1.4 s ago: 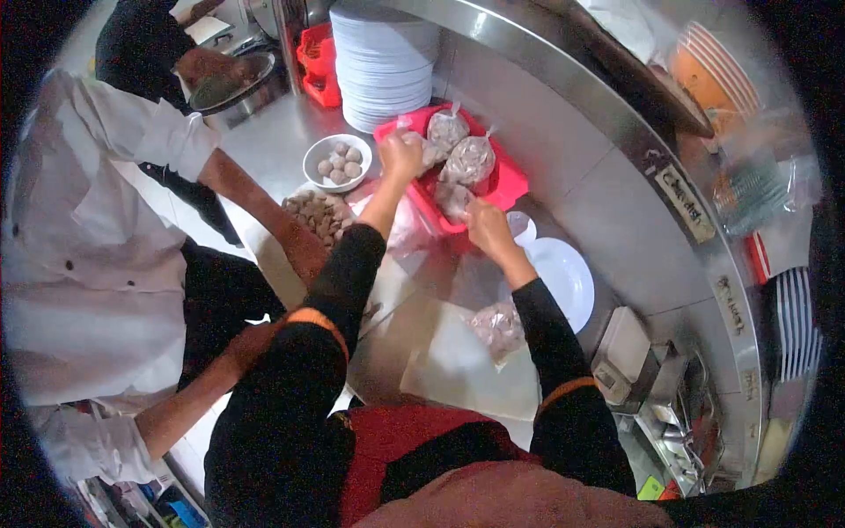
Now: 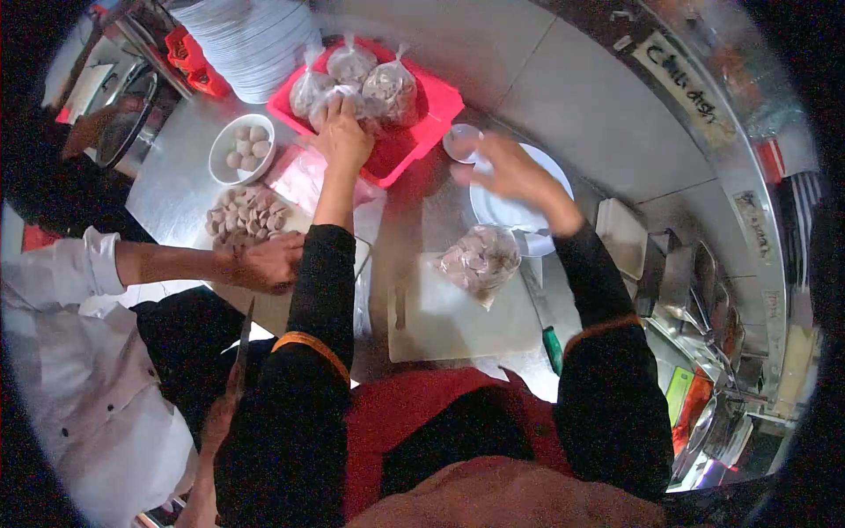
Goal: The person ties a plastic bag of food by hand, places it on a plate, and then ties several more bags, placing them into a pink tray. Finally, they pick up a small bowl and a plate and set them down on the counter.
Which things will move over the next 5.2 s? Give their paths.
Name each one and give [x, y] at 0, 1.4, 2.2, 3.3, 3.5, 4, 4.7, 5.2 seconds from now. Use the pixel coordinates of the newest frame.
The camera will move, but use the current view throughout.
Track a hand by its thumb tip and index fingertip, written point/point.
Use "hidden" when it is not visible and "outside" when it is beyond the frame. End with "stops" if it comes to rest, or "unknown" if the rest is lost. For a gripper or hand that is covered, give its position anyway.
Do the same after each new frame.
tied plastic bag of food: [478, 260] [415, 116] stops
green-handled knife: [545, 330] [545, 330] [540, 315] [463, 325] stops
small white sauce dish: [462, 143] [462, 143] [462, 143] [462, 143] [462, 143] [462, 143] [464, 137] [465, 173]
small white bowl: hidden hidden [613, 408] [613, 408] [613, 408] [614, 402] [555, 342] [556, 342]
digital kitchen scale: [621, 238] [621, 238] [621, 238] [621, 238] [621, 238] [621, 238] [621, 238] [613, 254]
white cutting board: [462, 308] [462, 308] [446, 312] stops
left hand: [367, 121]/[351, 98] [435, 327]/[420, 291] [422, 340]/[416, 302] [454, 231]/[454, 224] [450, 172]/[452, 170] [441, 149]/[442, 134] [445, 145]/[445, 142] [444, 188]/[444, 190]
right hand: [456, 178]/[457, 147] [459, 125]/[451, 107] [547, 345]/[549, 329] [560, 343]/[561, 335] [556, 362]/[558, 354] [621, 404]/[629, 398] [572, 348]/[585, 332] [636, 263]/[646, 264]

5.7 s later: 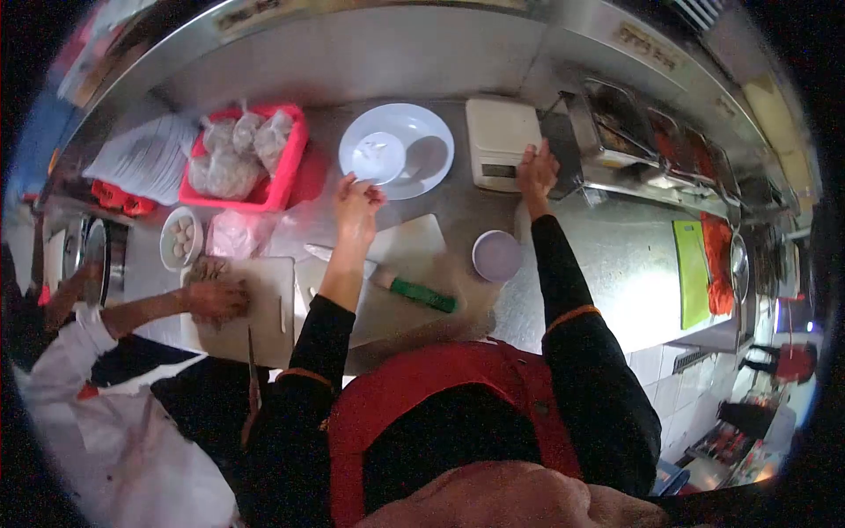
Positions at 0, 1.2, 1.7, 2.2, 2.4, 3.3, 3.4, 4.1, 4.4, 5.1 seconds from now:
small white sauce dish: [378, 157] [405, 184] [410, 167] [412, 235] [412, 235] [411, 156] [412, 156] [511, 115] [506, 121] [508, 123]
left hand: [368, 180]/[357, 172] [318, 298]/[323, 307] [314, 314]/[325, 325] [310, 310]/[327, 324] [308, 306]/[329, 321] [292, 347]/[308, 356] [290, 354]/[305, 361] [331, 336]/[301, 330] [335, 333]/[298, 328] [343, 331]/[304, 325]
right hand: [524, 148]/[545, 139] [430, 188]/[429, 160] [426, 162]/[428, 139] [422, 224]/[432, 222] [634, 92]/[656, 136] [430, 151]/[429, 144] [431, 146]/[431, 140] [528, 120]/[530, 120] [488, 131]/[492, 117] [511, 237]/[513, 215]

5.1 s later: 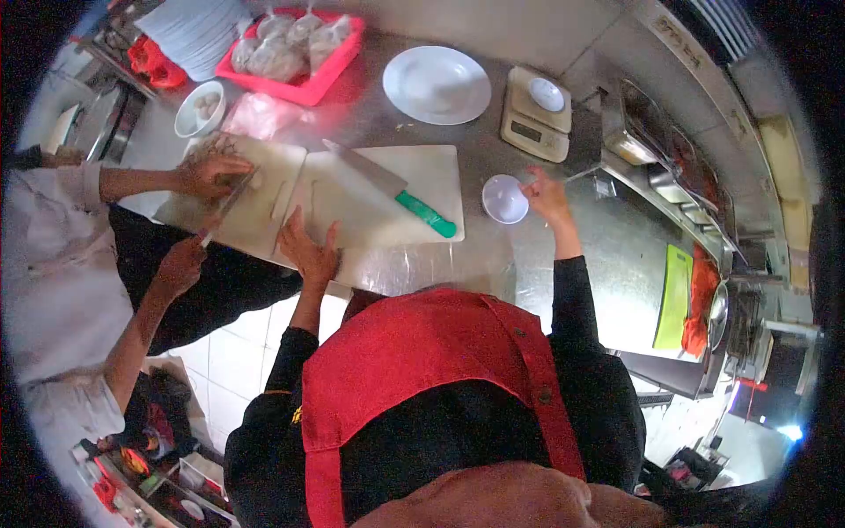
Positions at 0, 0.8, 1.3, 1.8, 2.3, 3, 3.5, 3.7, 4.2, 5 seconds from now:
green-handled knife: [399, 195] [399, 195] [399, 195] [399, 195] [399, 195] [399, 195] [399, 195] [399, 195] [399, 195] [435, 173]
large white plate: [437, 84] [437, 84] [437, 84] [436, 86] [400, 85] [384, 133] [413, 151] [424, 162] [377, 171] [334, 201]
small white bowl: [504, 198] [489, 162] [483, 164] [491, 172] [506, 138] [487, 123] [447, 134] [425, 147] [389, 147] [340, 177]
left hand: [336, 227]/[299, 209] [330, 222]/[294, 206] [396, 176]/[380, 156] [422, 105]/[416, 106] [370, 121]/[370, 114] [343, 169]/[345, 163] [370, 173]/[376, 169] [384, 186]/[390, 183] [340, 205]/[347, 201] [306, 243]/[307, 234]
right hand: [522, 189]/[529, 171] [507, 170]/[513, 152] [499, 170]/[500, 157] [509, 179]/[510, 169] [525, 149]/[534, 144] [506, 134]/[512, 120] [473, 141]/[479, 133] [450, 151]/[458, 145] [470, 155]/[472, 149] [449, 191]/[446, 171]

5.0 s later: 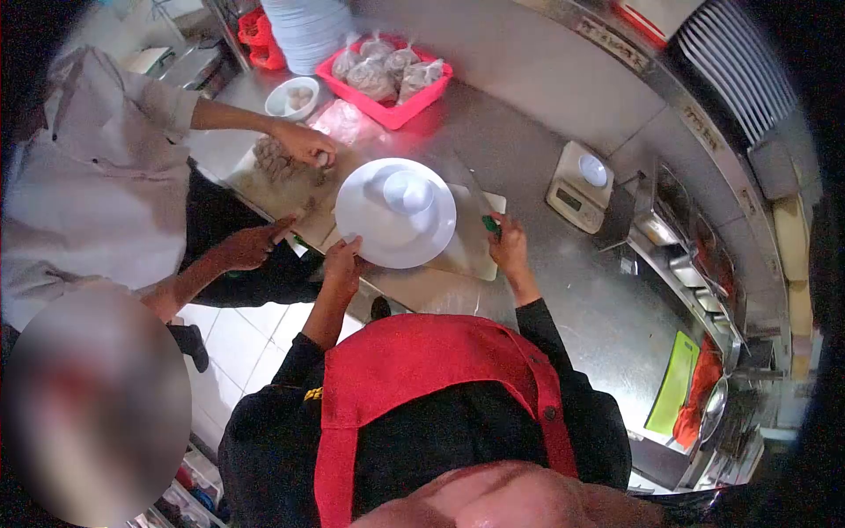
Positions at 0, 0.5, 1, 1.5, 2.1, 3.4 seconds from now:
green-handled knife: [485, 215] [550, 246] [553, 279] stops
large white plate: [395, 213] [508, 245] [559, 282] stops
small white bowl: [407, 193] [528, 243] [581, 280] stops
white cutting board: [422, 240] [422, 240] [422, 240] [422, 240] [429, 224] [415, 247]
left hand: [360, 240]/[362, 234] [472, 244]/[476, 245] [529, 280]/[533, 280] [482, 257]/[485, 256] [382, 230]/[368, 208] [360, 241]/[354, 260]
right hand: [492, 233]/[494, 215] [553, 268]/[562, 250] [550, 299]/[560, 285] [553, 295]/[566, 280] [479, 259]/[488, 236] [465, 256]/[476, 240]

